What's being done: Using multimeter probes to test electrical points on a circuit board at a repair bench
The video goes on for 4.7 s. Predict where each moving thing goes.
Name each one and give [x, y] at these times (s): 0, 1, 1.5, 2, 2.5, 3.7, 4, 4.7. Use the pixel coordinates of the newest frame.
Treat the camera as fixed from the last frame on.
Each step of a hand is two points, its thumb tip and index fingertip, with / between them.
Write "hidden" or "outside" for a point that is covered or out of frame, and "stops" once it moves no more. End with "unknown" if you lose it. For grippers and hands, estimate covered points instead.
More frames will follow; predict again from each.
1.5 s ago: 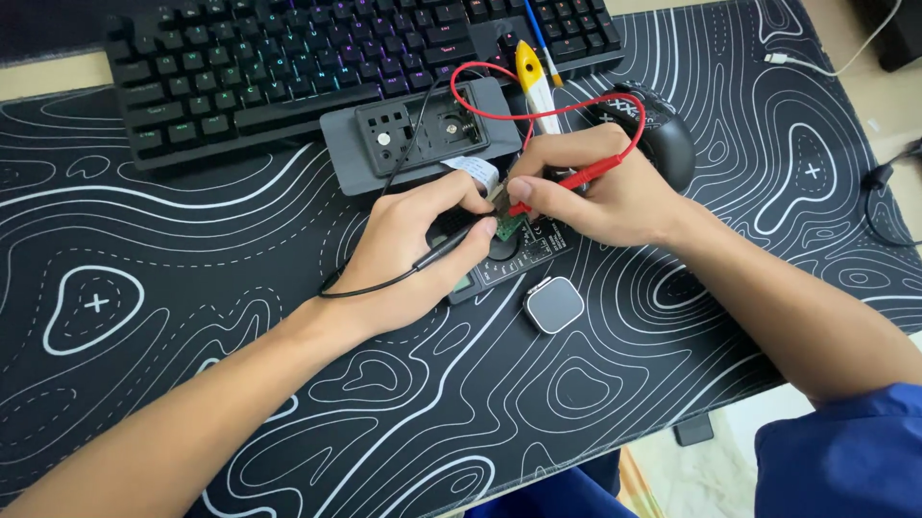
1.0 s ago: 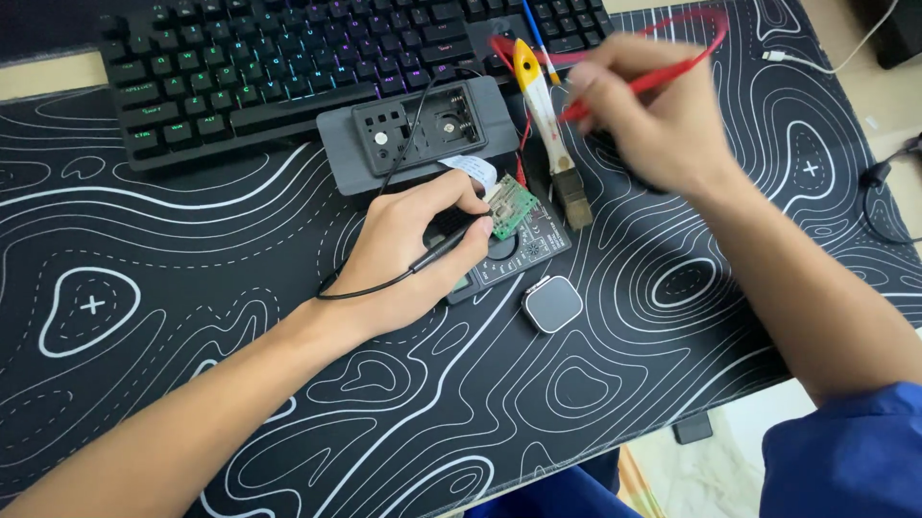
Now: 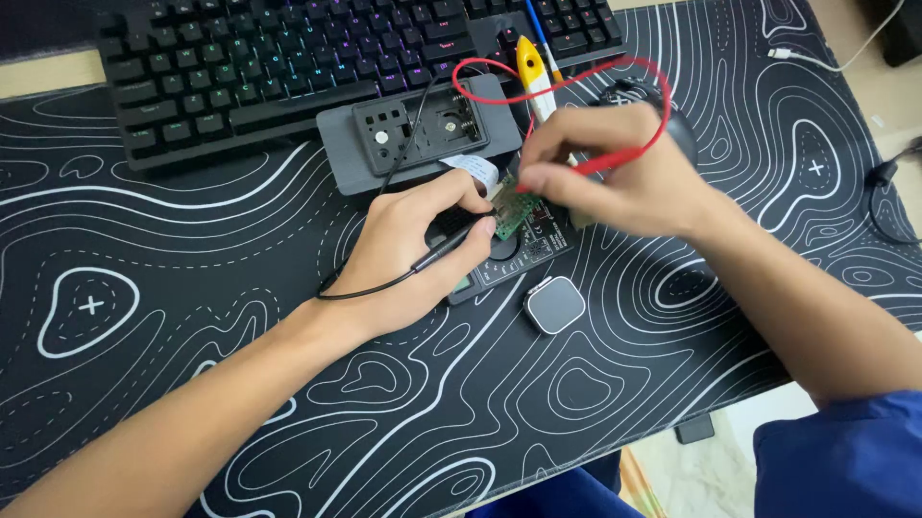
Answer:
red multimeter probe: [576, 171] [595, 211] [566, 236] [583, 206] [589, 179] [591, 196] [596, 192] [592, 199]
black multimeter probe: [447, 246] [472, 256] [450, 303] [456, 263] [455, 246] [463, 249] stops
small green circuit board: [513, 209] [529, 214] [503, 246] [515, 214] [524, 200] stops
left hand: [488, 225]/[476, 230] [514, 227]/[508, 225] [490, 266]/[485, 269] [498, 230]/[492, 234] [499, 211]/[494, 218] [504, 215]/[497, 224] stops
right hand: [523, 179]/[524, 175] [544, 212]/[535, 204] [511, 241]/[505, 240] [521, 202]/[514, 205] [535, 178]/[530, 189] [530, 202]/[530, 210] stops

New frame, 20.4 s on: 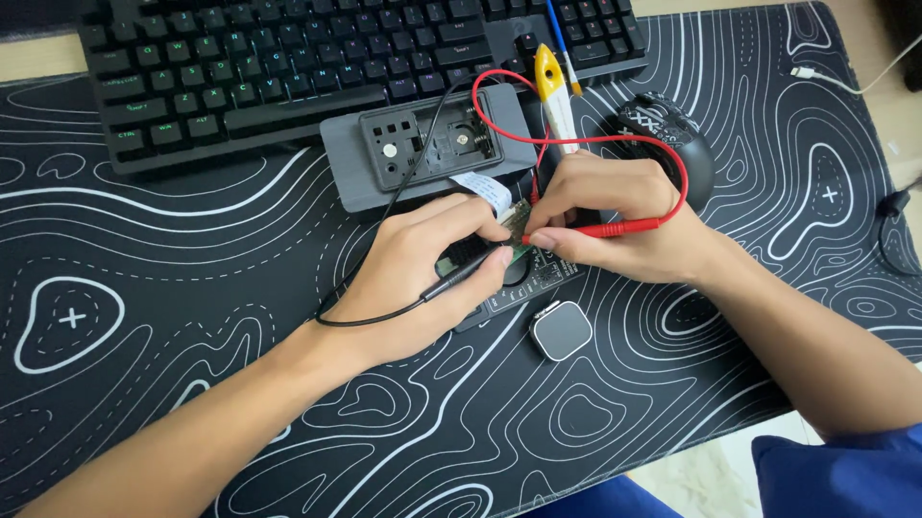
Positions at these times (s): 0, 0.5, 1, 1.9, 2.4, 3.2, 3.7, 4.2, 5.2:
left hand: [500, 246]/[495, 252] [501, 246]/[497, 251] [499, 247]/[492, 251] [498, 251]/[492, 257] [499, 250]/[493, 257] [497, 249]/[491, 256] [496, 252]/[492, 257] [499, 259]/[495, 255] [493, 264]/[485, 259]

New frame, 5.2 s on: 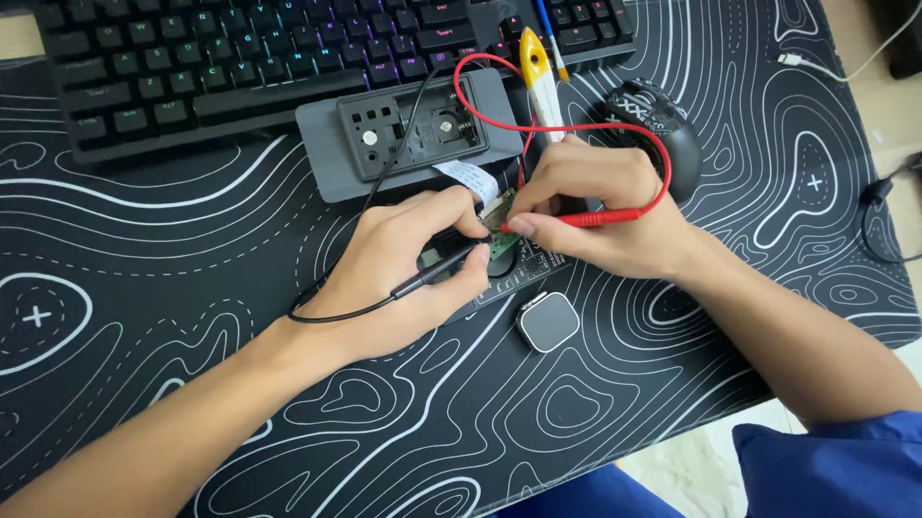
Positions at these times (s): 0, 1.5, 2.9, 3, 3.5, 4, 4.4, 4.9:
red multimeter probe: [572, 220] [576, 211] [595, 198] [596, 199] [593, 204] stops
right hand: [511, 224]/[518, 226] [518, 212]/[524, 218] [531, 201]/[540, 202] [531, 203]/[538, 205] stops

